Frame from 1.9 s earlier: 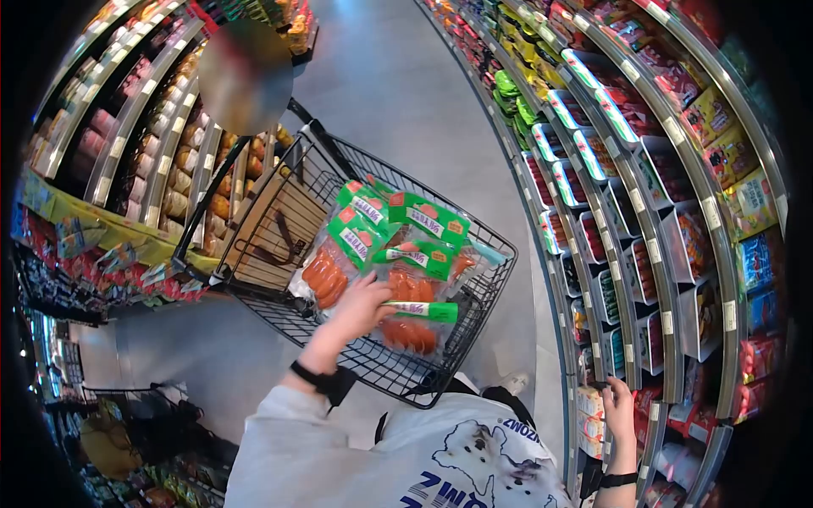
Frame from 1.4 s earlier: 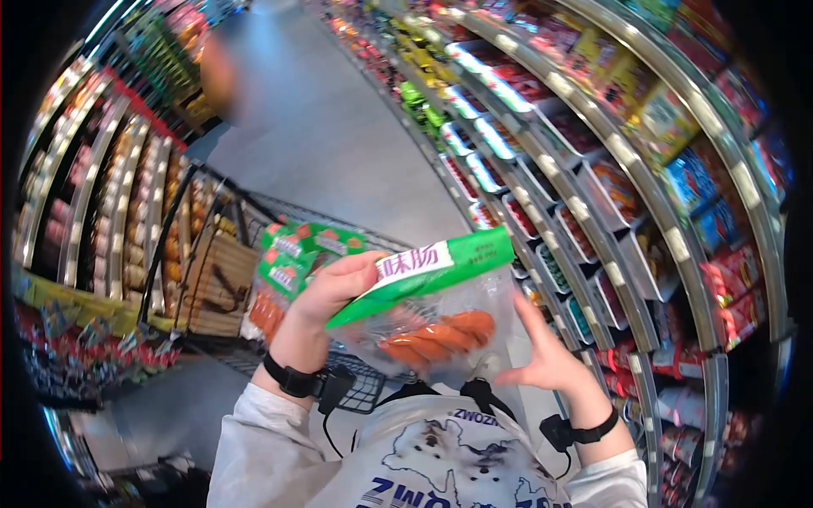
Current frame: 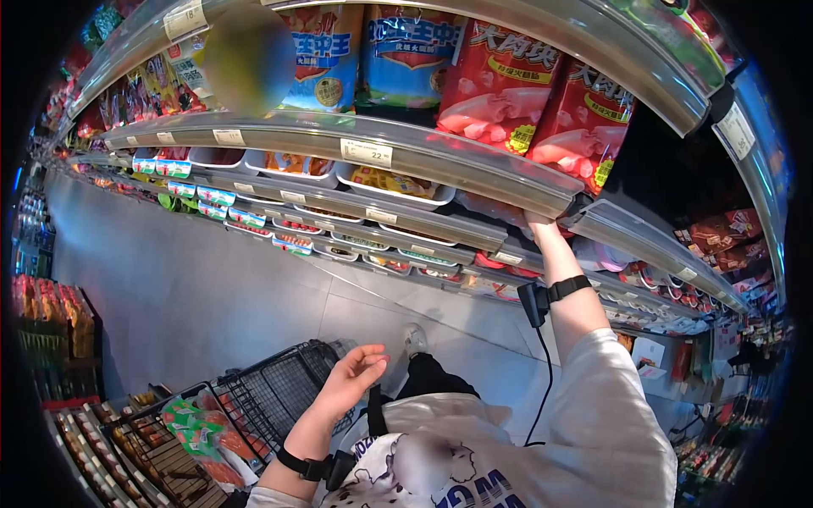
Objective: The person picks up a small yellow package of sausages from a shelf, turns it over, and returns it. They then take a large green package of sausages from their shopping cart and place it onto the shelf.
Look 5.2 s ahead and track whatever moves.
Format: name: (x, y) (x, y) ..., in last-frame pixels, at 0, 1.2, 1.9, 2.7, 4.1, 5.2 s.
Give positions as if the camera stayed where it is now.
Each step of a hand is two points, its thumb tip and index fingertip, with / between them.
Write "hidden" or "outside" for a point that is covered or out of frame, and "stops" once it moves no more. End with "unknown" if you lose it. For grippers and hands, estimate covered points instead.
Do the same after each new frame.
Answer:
green sausage package: hidden hidden hidden (206, 457) (202, 448) (522, 286)
left hand: (383, 364)/(384, 350) (368, 352)/(370, 347) (329, 373)/(334, 368) (205, 454)/(199, 449) (192, 353)/(213, 357) (401, 351)/(409, 333)
right hand: (517, 194)/(520, 184) (578, 238)/(574, 240) (496, 226)/(507, 196) (411, 306)/(387, 283) (303, 426)/(299, 408) (533, 311)/(528, 282)

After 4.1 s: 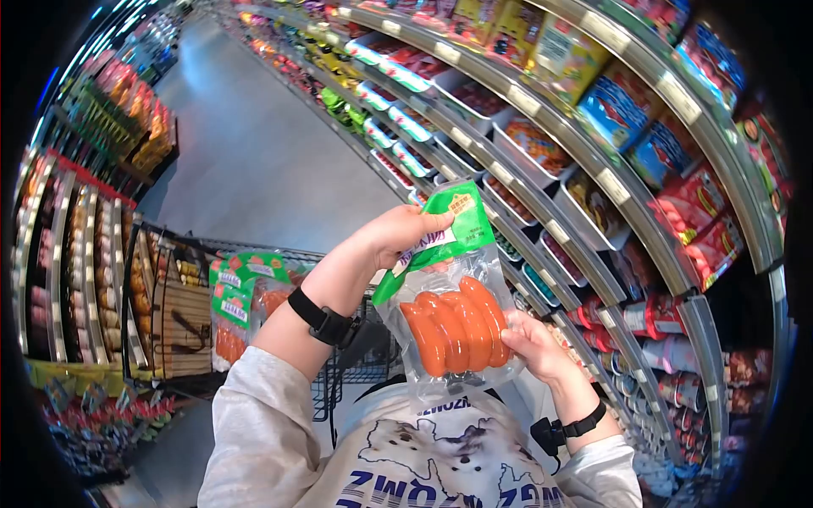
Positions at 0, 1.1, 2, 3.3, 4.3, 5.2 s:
green sausage package: (447, 295) (695, 303) (635, 269) (637, 266) hidden hidden
green sausage package: (269, 282) hidden hidden (271, 290) (629, 310) (627, 312)
left hand: (454, 215)/(453, 233) (591, 314)/(586, 310) (515, 289)/(513, 285) (221, 291)/(225, 293) (624, 333)/(613, 330) (624, 318)/(618, 297)
right hand: (503, 333)/(492, 320) (645, 341)/(643, 326) (670, 311)/(675, 308) (443, 371)/(456, 327) (645, 336)/(639, 335) (651, 327)/(647, 324)

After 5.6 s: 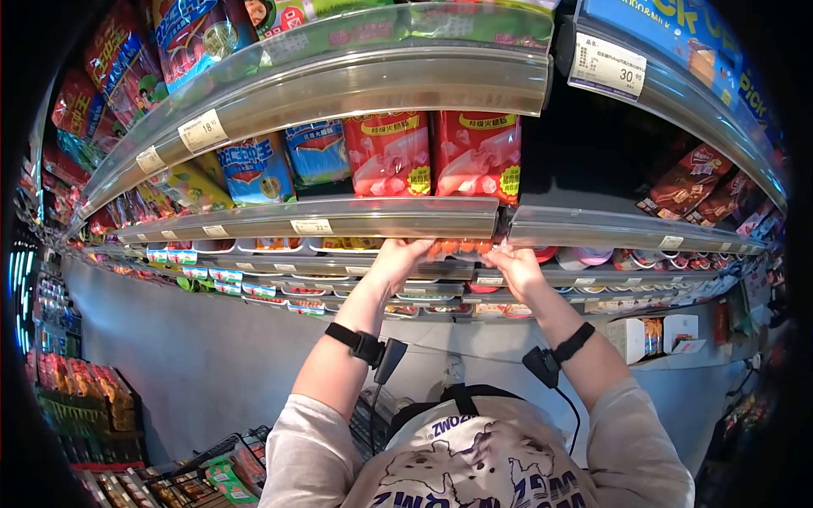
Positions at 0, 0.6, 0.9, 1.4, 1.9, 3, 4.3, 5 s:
green sausage package: (229, 483) (229, 483) (229, 483) (229, 483) (229, 483) outside (325, 381) (449, 262)
left hand: (434, 239)/(431, 232) (422, 209)/(413, 203) (416, 203)/(405, 194) (410, 198)/(401, 192) (409, 222)/(404, 218) (252, 498)/(247, 503) (329, 400)/(313, 371) (426, 274)/(416, 247)
right hand: (486, 256)/(485, 242) (485, 223)/(492, 210) (493, 220)/(495, 212) (505, 219)/(512, 214) (527, 225)/(536, 221) (363, 378)/(349, 367) (386, 397)/(382, 372) (464, 272)/(485, 240)

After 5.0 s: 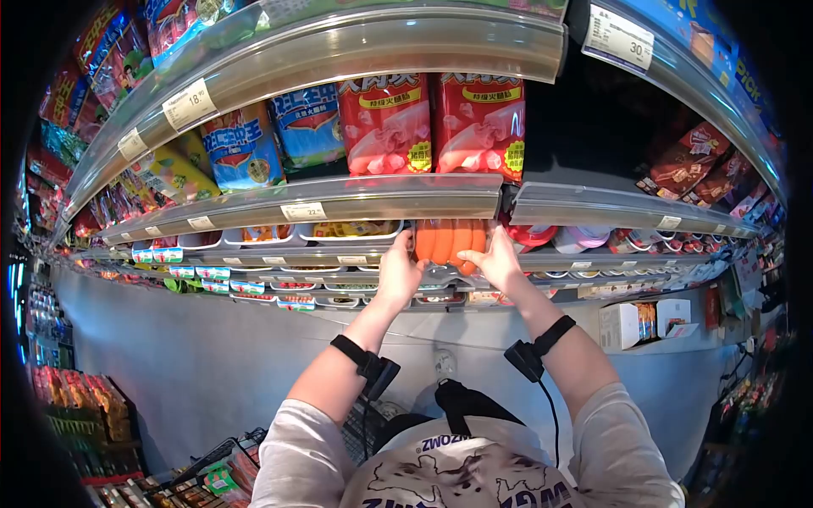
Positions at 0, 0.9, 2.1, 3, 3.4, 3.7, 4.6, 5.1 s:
green sausage package: (451, 244) (449, 228) (427, 291) (416, 352) (411, 349) (400, 344) (413, 331) (417, 336)
left hand: (424, 259)/(413, 232) (427, 240)/(423, 231) (423, 348)/(415, 323) (423, 396)/(418, 381) (418, 395)/(412, 381) (413, 389)/(407, 379) (421, 380)/(414, 371) (419, 384)/(412, 373)
right hand: (463, 256)/(483, 222) (461, 222)/(478, 208) (459, 336)/(466, 308) (473, 355)/(464, 334) (459, 202)/(477, 174) (441, 186)/(448, 164) (426, 191)/(422, 171) (433, 215)/(427, 193)

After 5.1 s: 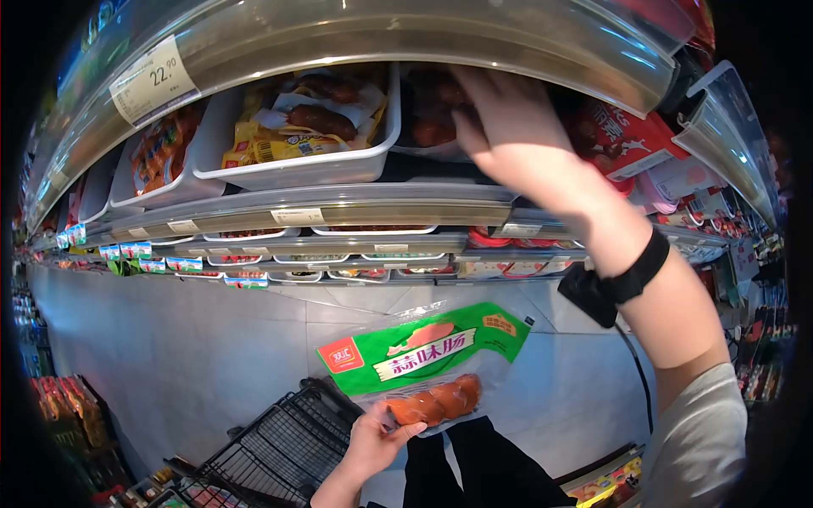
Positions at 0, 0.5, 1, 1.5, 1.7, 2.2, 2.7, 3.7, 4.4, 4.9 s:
green sausage package: (427, 368) (426, 358) (432, 362) (429, 315) (433, 299) (421, 289) (423, 314) (421, 361) stops
left hand: (421, 426)/(407, 404) (432, 424)/(419, 403) (434, 424)/(421, 403) (428, 377)/(415, 356) (427, 352)/(412, 330) (413, 343)/(400, 320) (420, 375)/(408, 350) (414, 421)/(403, 394) (419, 418)/(408, 394) (420, 418)/(409, 394)
right hand: (461, 118)/(453, 72) (551, 184)/(547, 165) (556, 157)/(556, 143) (531, 94)/(515, 97) (528, 84)/(506, 87) (532, 77)/(514, 75) (548, 77)/(550, 75) (552, 51)/(569, 37) (542, 58)/(550, 42) (549, 59)/(552, 46)

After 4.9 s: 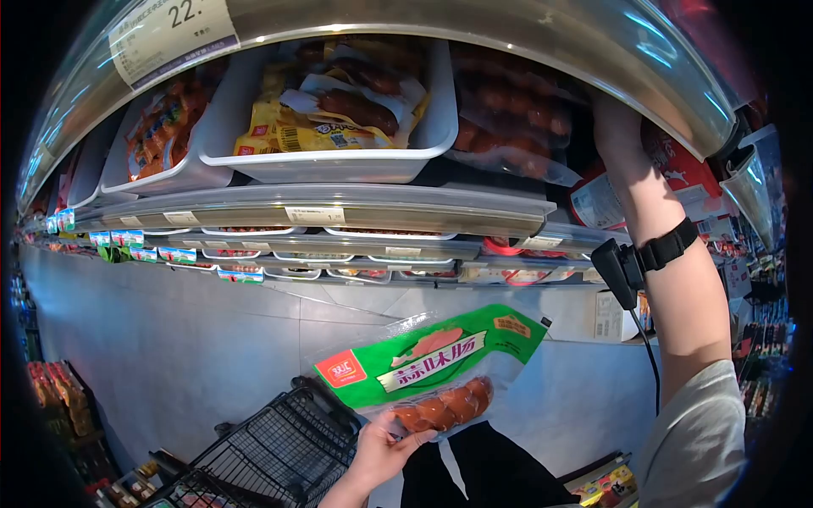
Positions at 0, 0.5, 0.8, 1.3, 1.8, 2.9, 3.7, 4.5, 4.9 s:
green sausage package: (434, 375) (436, 376) (429, 379) (437, 376) (438, 378) (435, 345) (445, 345) (438, 296) (449, 382)
left hand: (429, 434)/(419, 410) (426, 436)/(417, 411) (424, 438)/(413, 413) (427, 434)/(414, 411) (426, 434)/(412, 414) (441, 415)/(428, 392) (449, 411)/(432, 388) (428, 388)/(410, 354) (412, 454)/(402, 416)
right hand: (588, 71)/(590, 58) (514, 37)/(517, 18) (498, 36)/(500, 18) (527, 65)/(526, 48) (500, 75)/(498, 60) (552, 104)/(547, 89) (530, 102)/(527, 84) (590, 130)/(582, 98) (519, 455)/(503, 391)

